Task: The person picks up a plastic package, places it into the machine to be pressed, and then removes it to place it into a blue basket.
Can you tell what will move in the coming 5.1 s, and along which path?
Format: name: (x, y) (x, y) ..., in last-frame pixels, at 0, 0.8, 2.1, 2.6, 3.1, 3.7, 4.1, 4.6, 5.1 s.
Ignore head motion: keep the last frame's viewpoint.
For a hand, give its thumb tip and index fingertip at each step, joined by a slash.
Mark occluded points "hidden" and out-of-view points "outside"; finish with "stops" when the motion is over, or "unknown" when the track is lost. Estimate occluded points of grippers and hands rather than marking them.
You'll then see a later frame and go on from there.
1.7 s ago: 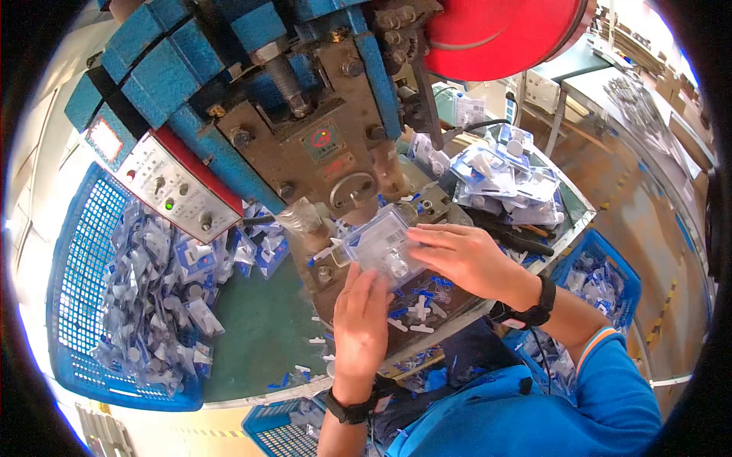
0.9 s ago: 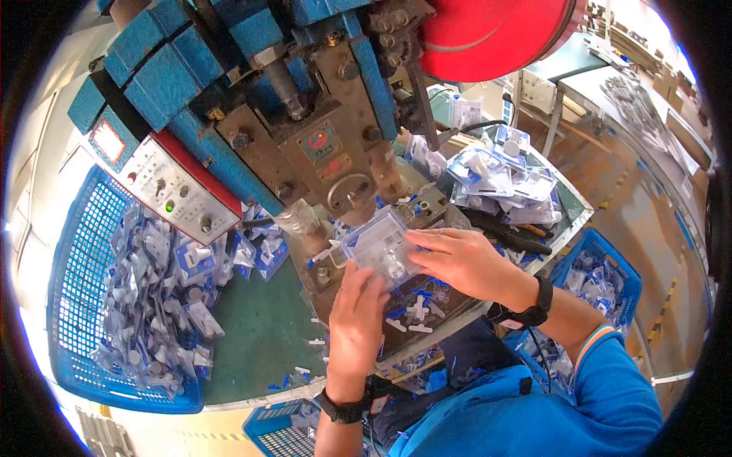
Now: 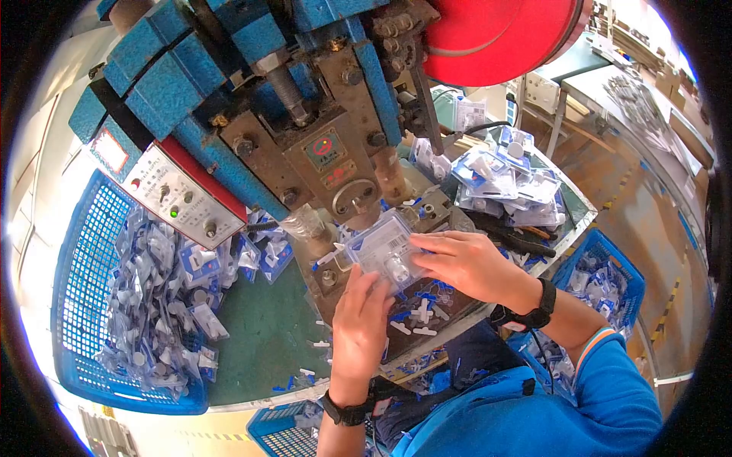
clear and blue blister package: (387, 251) (388, 253) (351, 342) (391, 379) (387, 380) (379, 380) (391, 384) (387, 388) (375, 371)
right hand: (427, 274)/(420, 259) (429, 273)/(419, 263) (398, 359)/(384, 346) (399, 378)/(400, 369) (394, 389)/(395, 380) (409, 426)/(411, 410) (413, 386)/(404, 381) (402, 399)/(406, 390) (451, 445)/(444, 437)

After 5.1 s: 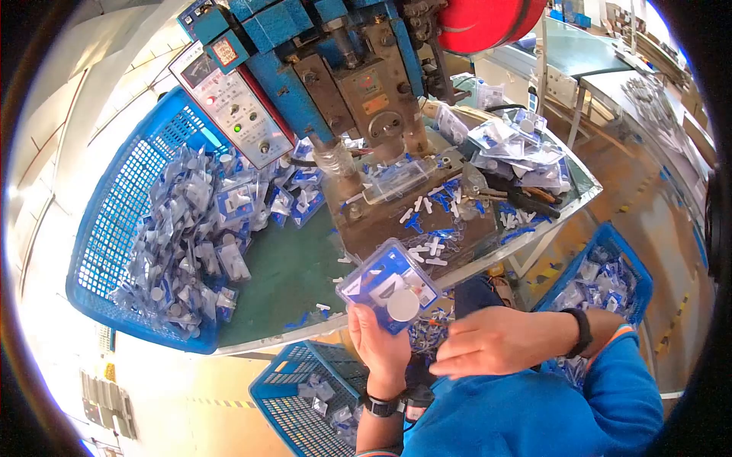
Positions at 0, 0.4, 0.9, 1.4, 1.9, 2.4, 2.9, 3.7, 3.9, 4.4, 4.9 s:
clear and blue blister package: (389, 286) (515, 287) hidden hidden hidden hidden hidden hidden hidden hidden hidden
clear and blue blister package: hidden hidden (224, 299) (357, 244) (440, 177) (412, 177) (430, 191) (411, 187) stops
left hand: (380, 304)/(370, 283) (470, 297)/(471, 282) (236, 310)/(221, 307) (350, 278)/(346, 281) (412, 249)/(411, 241) (368, 268)/(371, 266) (418, 242)/(411, 226) (407, 229)/(406, 214) stops
right hand: (455, 368)/(449, 357) (538, 294)/(536, 261) (586, 270)/(582, 249) (443, 289)/(427, 229) (464, 205)/(450, 183) (433, 214)/(419, 202) (447, 236)/(429, 217) (448, 206)/(442, 195) stops

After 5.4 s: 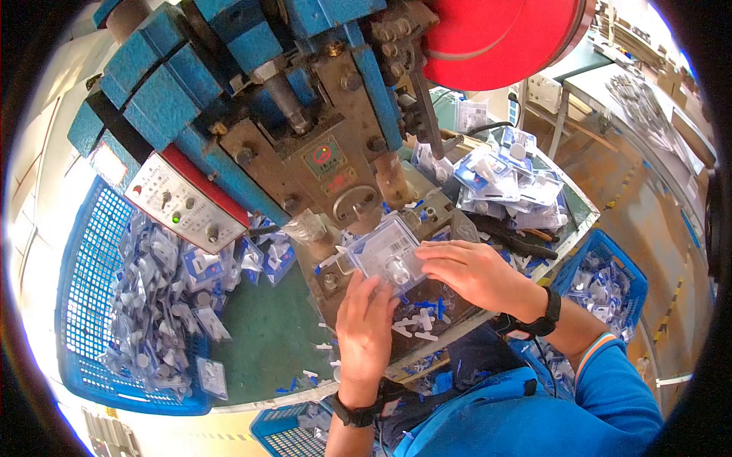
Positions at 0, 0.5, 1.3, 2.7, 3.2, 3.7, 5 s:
clear and blue blister package: (389, 255) (389, 255) (384, 247) (550, 295) hidden hidden hidden
clear and blue blister package: (212, 377) (212, 377) (212, 377) (212, 377) (211, 364) (411, 304) (388, 257)
left hand: (389, 302)/(387, 287) (390, 303)/(387, 286) (378, 288)/(372, 259) (330, 379)/(326, 371) (219, 381)/(214, 373) (391, 325)/(385, 292) (393, 306)/(386, 285)
right hand: (435, 280)/(427, 267) (436, 280)/(427, 267) (431, 271)/(422, 257) (577, 298)/(571, 268) (547, 318)/(541, 296) (456, 313)/(444, 301) (429, 276)/(415, 261)

